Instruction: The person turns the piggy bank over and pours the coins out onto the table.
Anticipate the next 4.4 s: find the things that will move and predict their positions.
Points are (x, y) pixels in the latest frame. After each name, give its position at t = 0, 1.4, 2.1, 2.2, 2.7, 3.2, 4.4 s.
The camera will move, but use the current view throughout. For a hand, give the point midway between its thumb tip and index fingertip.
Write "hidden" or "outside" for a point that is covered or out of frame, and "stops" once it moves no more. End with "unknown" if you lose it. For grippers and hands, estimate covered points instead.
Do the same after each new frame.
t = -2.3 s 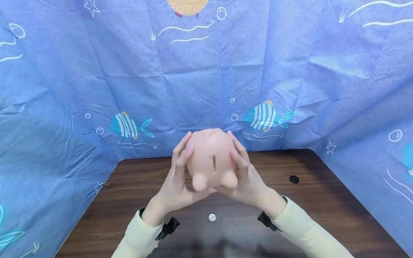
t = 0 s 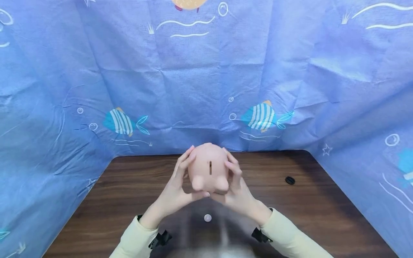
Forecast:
pink piggy bank: (209, 168) (211, 173) (218, 180) (213, 171) (212, 183) (216, 170) (222, 169)
left hand: (201, 175) (206, 170) (209, 187) (208, 178) (205, 177) (209, 179) (211, 178)
right hand: (212, 179) (215, 177) (222, 187) (218, 182) (215, 182) (226, 172) (231, 177)

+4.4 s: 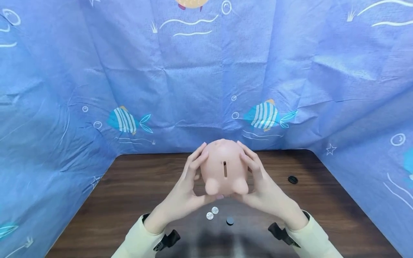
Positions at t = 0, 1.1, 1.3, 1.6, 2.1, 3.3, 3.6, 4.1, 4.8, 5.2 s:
pink piggy bank: (224, 168) (222, 188) (222, 188) (221, 189) (222, 190) (219, 191) (219, 188) (221, 166) (213, 176) (212, 159)
left hand: (214, 176) (216, 183) (216, 184) (216, 184) (216, 185) (215, 186) (215, 184) (213, 173) (208, 173) (206, 167)
right hand: (234, 175) (228, 187) (228, 188) (227, 188) (227, 189) (225, 189) (224, 188) (231, 172) (220, 178) (220, 169)

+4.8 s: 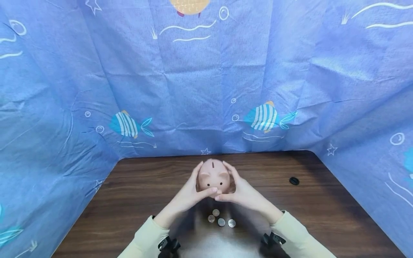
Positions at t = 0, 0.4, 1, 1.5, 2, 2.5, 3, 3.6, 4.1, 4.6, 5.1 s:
pink piggy bank: (214, 178) (212, 160) (212, 188) (218, 180) (240, 159) (257, 157) (263, 165) (266, 170) (267, 170) (269, 174) (270, 176)
left hand: (209, 175) (206, 168) (207, 184) (214, 176) (236, 155) (253, 154) (260, 161) (263, 165) (264, 166) (266, 172) (267, 174)
right hand: (220, 180) (220, 170) (218, 189) (225, 180) (248, 160) (265, 158) (269, 165) (273, 170) (274, 170) (276, 176) (277, 178)

